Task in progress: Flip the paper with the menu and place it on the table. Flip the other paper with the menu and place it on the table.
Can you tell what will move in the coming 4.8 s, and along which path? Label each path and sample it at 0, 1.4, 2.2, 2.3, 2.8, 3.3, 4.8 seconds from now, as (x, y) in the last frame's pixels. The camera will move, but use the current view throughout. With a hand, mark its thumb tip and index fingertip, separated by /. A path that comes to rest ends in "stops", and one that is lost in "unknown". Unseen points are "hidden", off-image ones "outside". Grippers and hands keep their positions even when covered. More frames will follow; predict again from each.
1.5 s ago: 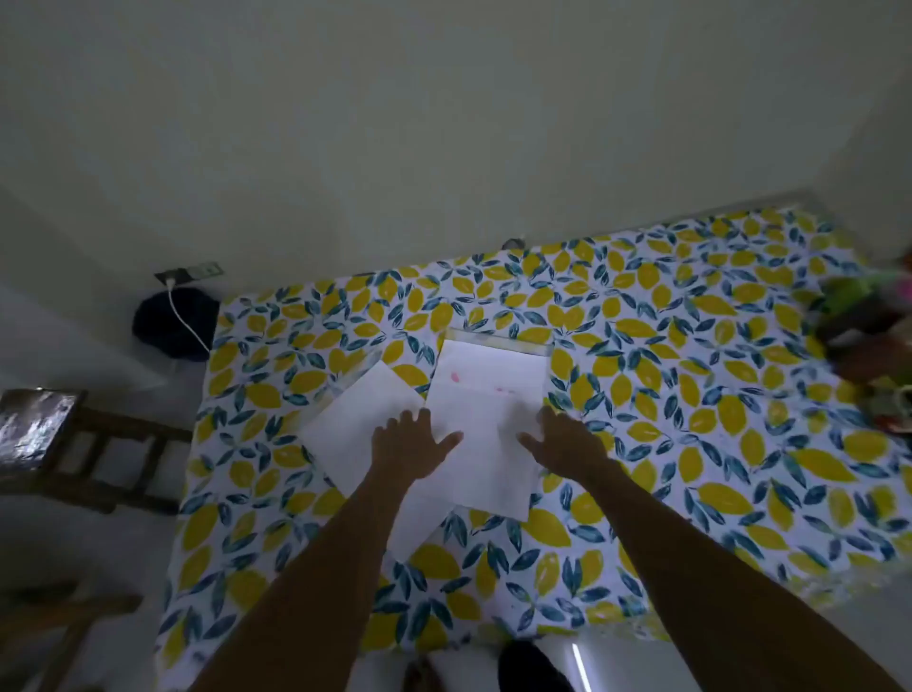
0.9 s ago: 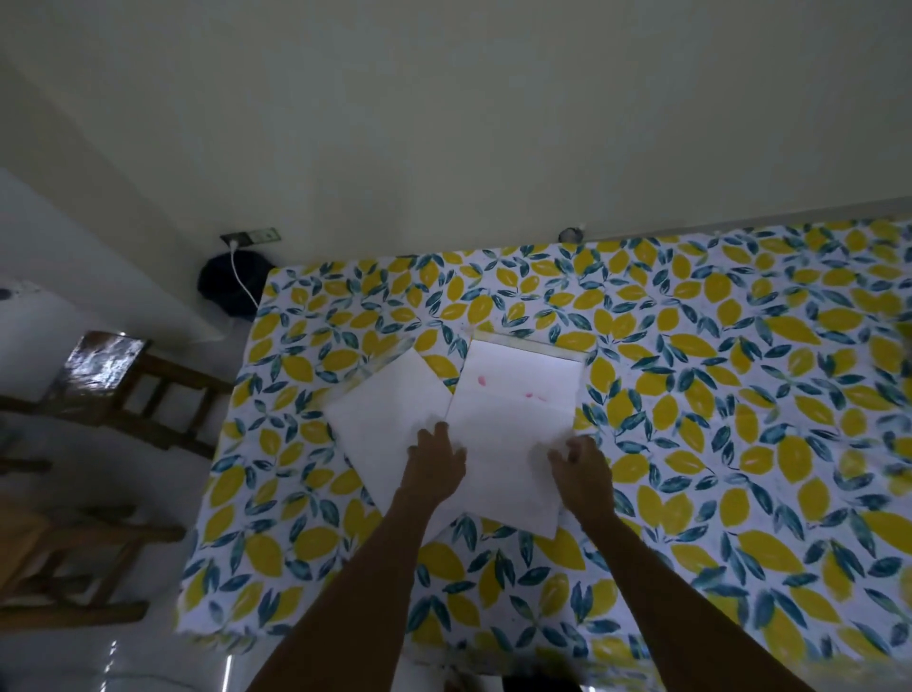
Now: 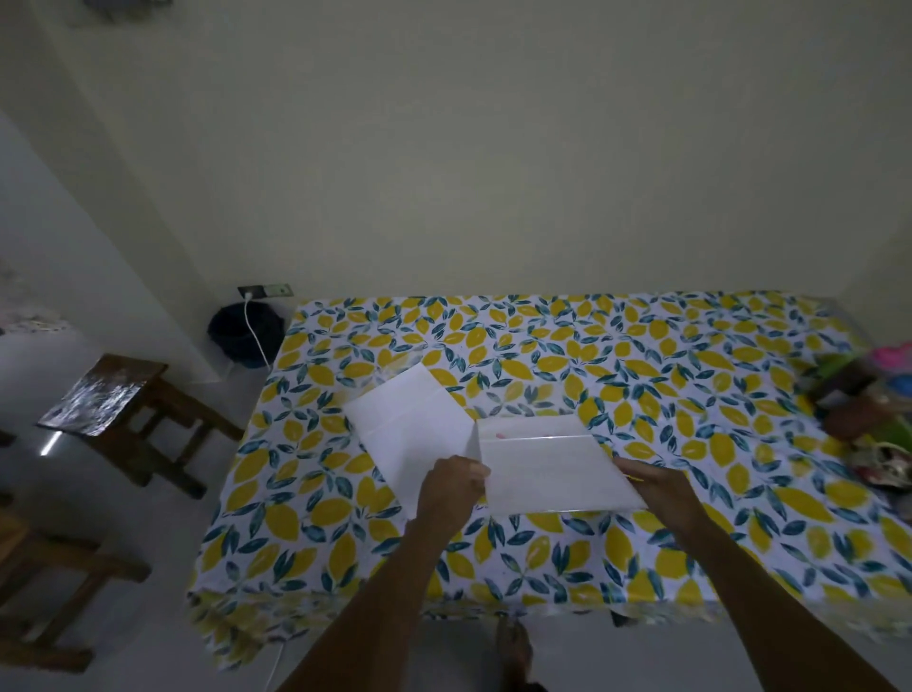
Chinese food menu with red lanterns: (549, 464) (532, 346) stops
Thai food menu with dish photos: (413, 435) (413, 435) (413, 435) (413, 435) (413, 435) (410, 434) (396, 384)
left hand: (486, 488)/(485, 480) (482, 347)/(474, 350) (461, 376)/(447, 369) (440, 391)/(426, 384) (378, 442)/(369, 454) (375, 431)/(366, 441) (330, 385)/(319, 407)
right hand: (626, 490)/(618, 470) (582, 348)/(582, 355) (571, 379)/(581, 375) (548, 392)/(559, 385) (467, 426)/(478, 420) (462, 439)/(468, 435) (455, 374)/(458, 386)

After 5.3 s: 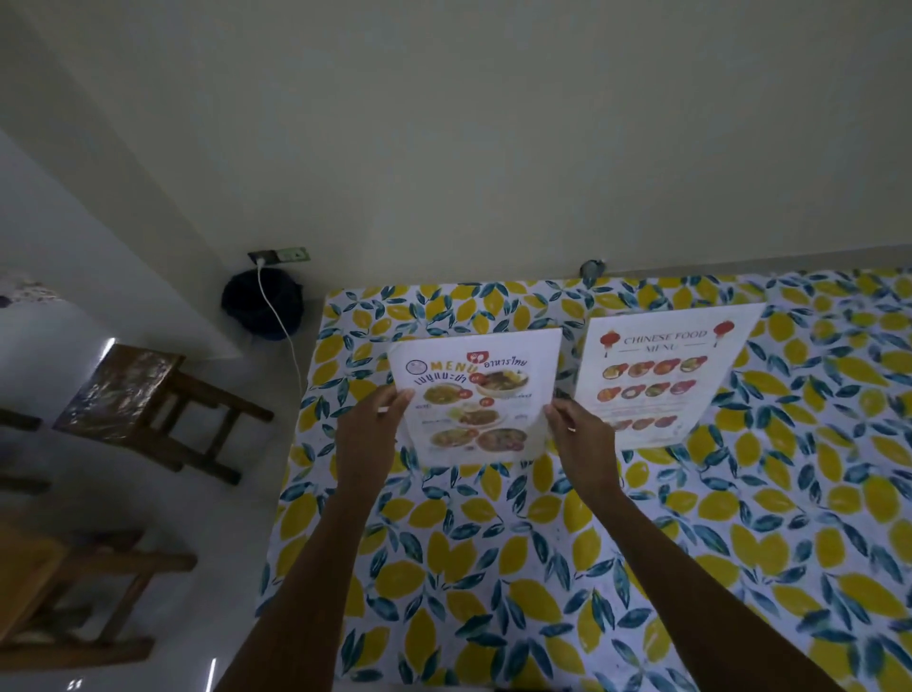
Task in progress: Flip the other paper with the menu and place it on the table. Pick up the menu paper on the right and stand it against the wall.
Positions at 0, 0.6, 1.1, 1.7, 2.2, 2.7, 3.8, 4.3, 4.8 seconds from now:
Chinese food menu with red lanterns: (653, 382) (653, 382) (653, 382) (653, 382) (653, 382) (648, 384) outside outside outside
left hand: (408, 392)/(405, 411) (410, 392)/(403, 393) (422, 408)/(409, 389) (498, 490)/(475, 456) (594, 453)/(561, 421) (584, 415)/(575, 419) (893, 409)/(878, 387) outside outside
right hand: (550, 406)/(546, 412) (551, 405)/(546, 420) (553, 414)/(549, 418) (641, 492)/(648, 459) (726, 453)/(731, 428) (708, 406)/(708, 402) outside outside outside

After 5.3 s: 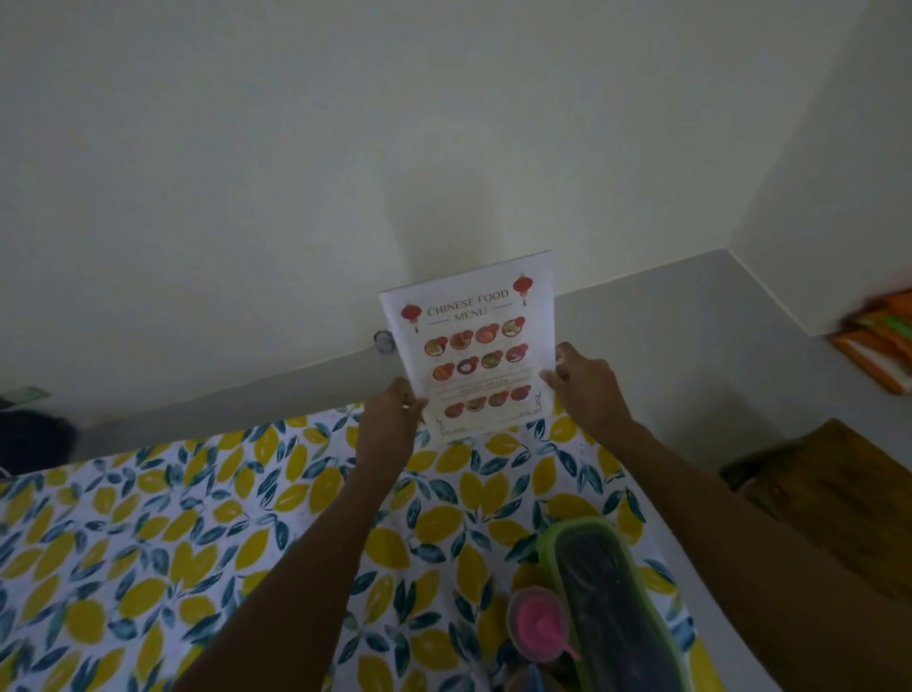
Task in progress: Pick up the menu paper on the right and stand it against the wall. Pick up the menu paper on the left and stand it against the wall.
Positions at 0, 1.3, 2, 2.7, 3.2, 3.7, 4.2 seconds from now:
left hand: (424, 396)/(412, 402) (345, 499)/(327, 462) outside outside outside outside outside
right hand: (544, 371)/(558, 368) (438, 465)/(458, 424) outside outside outside outside outside

